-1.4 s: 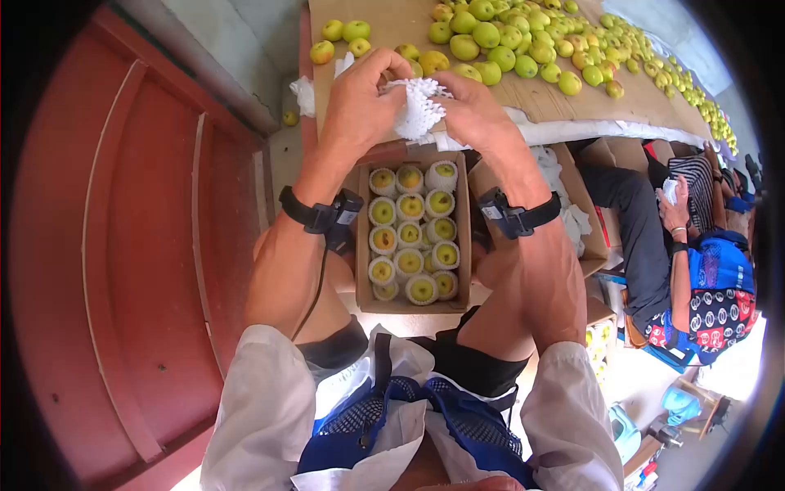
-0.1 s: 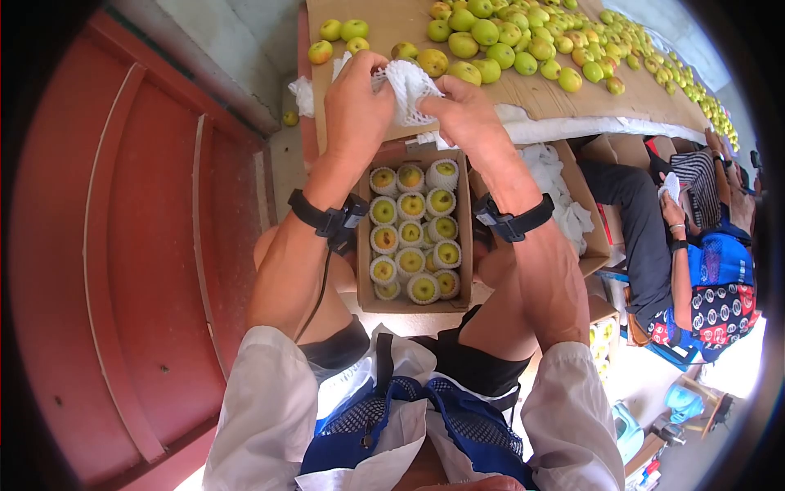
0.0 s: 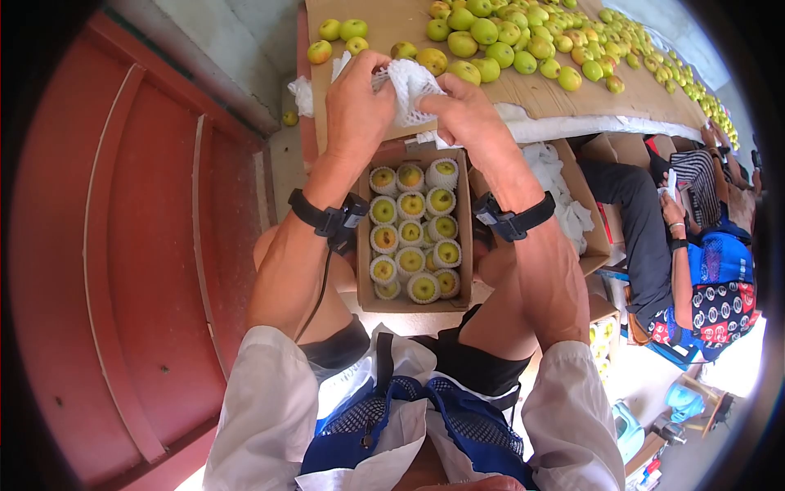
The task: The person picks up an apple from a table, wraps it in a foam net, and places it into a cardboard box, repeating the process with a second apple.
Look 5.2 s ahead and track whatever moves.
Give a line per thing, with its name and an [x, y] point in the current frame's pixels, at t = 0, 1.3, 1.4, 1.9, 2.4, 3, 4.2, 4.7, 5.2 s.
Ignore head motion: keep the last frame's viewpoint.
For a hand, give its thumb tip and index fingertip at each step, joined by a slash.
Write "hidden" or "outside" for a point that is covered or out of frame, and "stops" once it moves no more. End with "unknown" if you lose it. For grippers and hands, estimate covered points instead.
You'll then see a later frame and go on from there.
white foam net sleeve: [411, 91] [415, 83] [410, 91] [422, 87] [399, 102] [403, 91] [414, 79] [416, 86] [394, 77]
left hand: [393, 77]/[386, 63] [398, 82]/[397, 77] [394, 86]/[387, 80] [372, 66]/[395, 71] [366, 74]/[384, 64] [368, 68]/[382, 60] [376, 61]/[399, 53] [391, 62]/[414, 56] [401, 76]/[397, 61]
right hand: [418, 101]/[422, 97] [433, 88]/[439, 87] [425, 96]/[430, 92] [429, 98]/[436, 95] [401, 124]/[395, 115] [401, 107]/[398, 99] [455, 56]/[437, 57] [443, 57]/[426, 60] [418, 65]/[418, 81]

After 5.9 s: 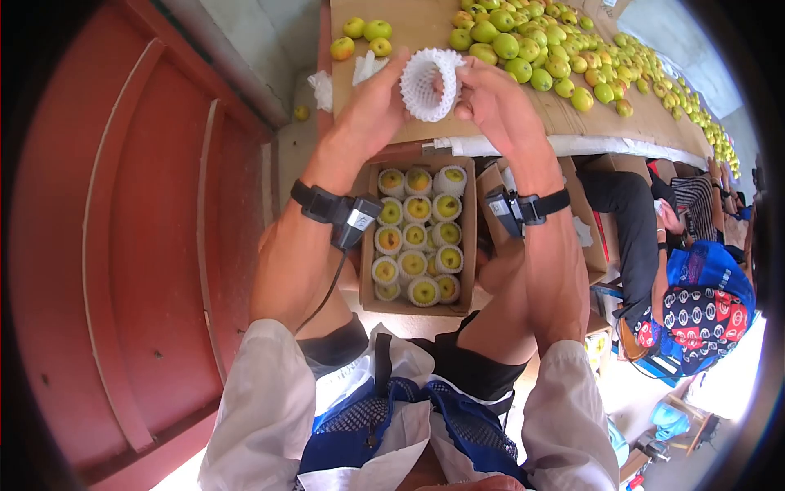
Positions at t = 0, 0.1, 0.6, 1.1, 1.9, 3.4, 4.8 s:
white foam net sleeve: [430, 85] [427, 78] [377, 72] [343, 70] [316, 62] stops
yellow-red apple: hidden hidden [404, 108] [404, 108] [401, 96] [370, 106] [370, 104]
left hand: [402, 48]/[431, 53] [396, 46]/[426, 54] [339, 40]/[375, 32] [313, 43]/[339, 32] [286, 44]/[303, 30] [284, 47]/[299, 38] [285, 45]/[304, 32]
right hand: [464, 68]/[454, 70] [460, 60]/[443, 63] [403, 41]/[387, 48] [406, 99]/[419, 81] [417, 77]/[395, 95] [363, 119]/[380, 88] [426, 68]/[417, 80]

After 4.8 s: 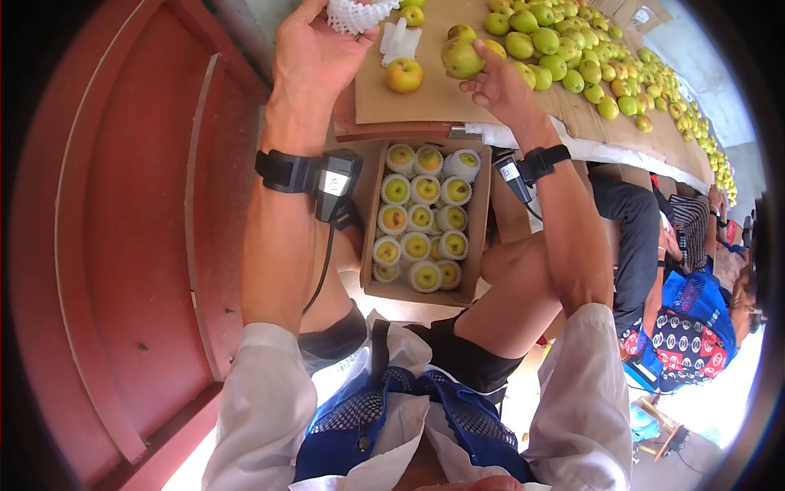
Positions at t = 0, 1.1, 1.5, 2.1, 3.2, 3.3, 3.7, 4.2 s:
white foam net sleeve: [359, 14] [385, 12] outside [488, 40] [514, 73] [511, 78] [498, 84] [489, 84]
green apple with dark blemish: [461, 58] [487, 94] [486, 93] [517, 101] [517, 101] [517, 101] [517, 101] [511, 87]
left hand: outside outside outside [465, 8]/[493, 18] [502, 50]/[509, 51] [501, 56]/[505, 58] [484, 60]/[484, 68] [476, 58]/[473, 68]
right hand: [477, 46]/[460, 55] [478, 107]/[498, 83] [486, 95]/[508, 85] [531, 35]/[499, 29] [540, 59]/[529, 59] [536, 62]/[526, 63] [517, 71]/[513, 80] [507, 71]/[512, 75]

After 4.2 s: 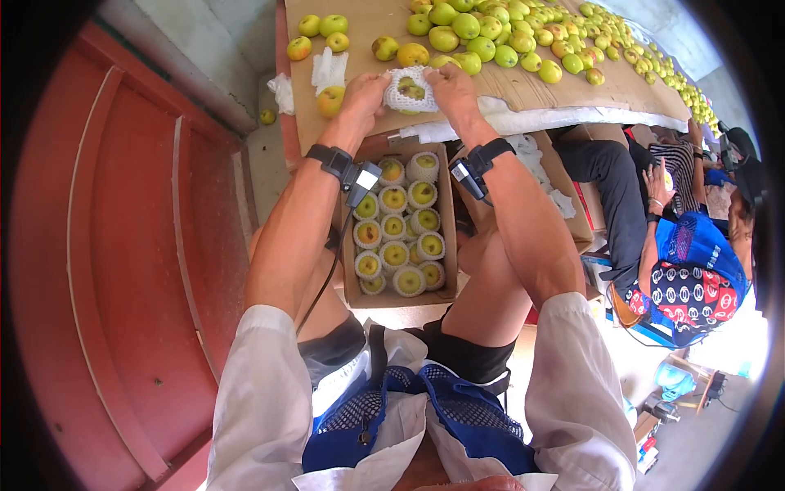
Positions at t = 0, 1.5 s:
white foam net sleeve: [411, 91] [419, 73]
green apple with dark blemish: [411, 91] [410, 70]
right hand: [424, 73]/[434, 74] [441, 39]/[442, 47]

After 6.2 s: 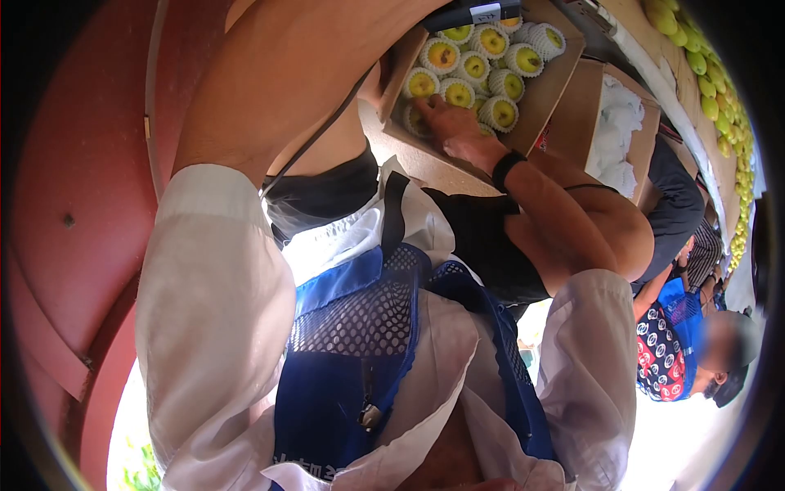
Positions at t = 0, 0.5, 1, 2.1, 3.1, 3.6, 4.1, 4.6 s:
white foam net sleeve: hidden hidden hidden hidden [640, 206] [652, 185] [706, 159] [700, 129]

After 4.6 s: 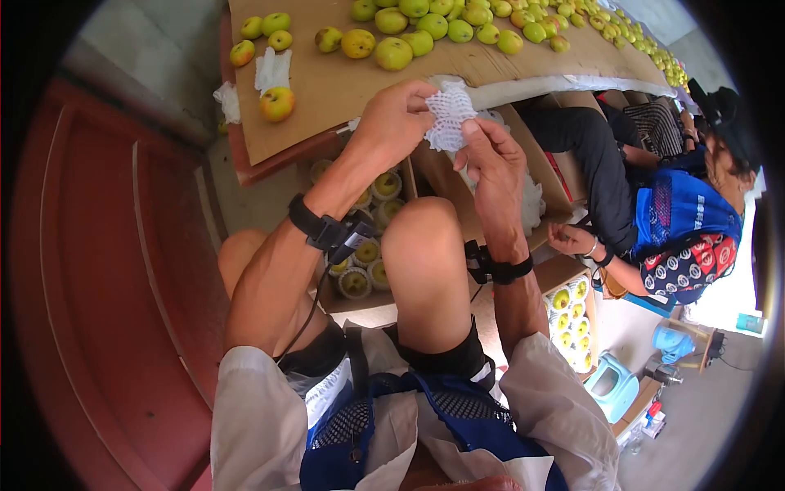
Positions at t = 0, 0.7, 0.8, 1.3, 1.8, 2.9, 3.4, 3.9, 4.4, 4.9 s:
white foam net sleeve: [449, 117] [440, 124] [442, 125] [453, 122] [461, 100] [435, 114] [419, 113] [421, 116] [394, 114] [387, 117]
left hand: [431, 117]/[433, 99] [418, 94]/[415, 80] [420, 92]/[412, 76] [419, 123]/[421, 87] [445, 120]/[428, 109] [433, 100]/[444, 101] [411, 90]/[429, 87] [427, 86]/[448, 99] [403, 65]/[416, 86] [394, 52]/[402, 74]
right hand: [471, 126]/[465, 123] [448, 147]/[444, 137] [458, 143]/[452, 136] [470, 128]/[463, 128] [488, 122]/[481, 120] [448, 110]/[456, 104] [427, 129]/[430, 105] [426, 144]/[408, 142] [462, 184]/[457, 184] [509, 197]/[507, 195]

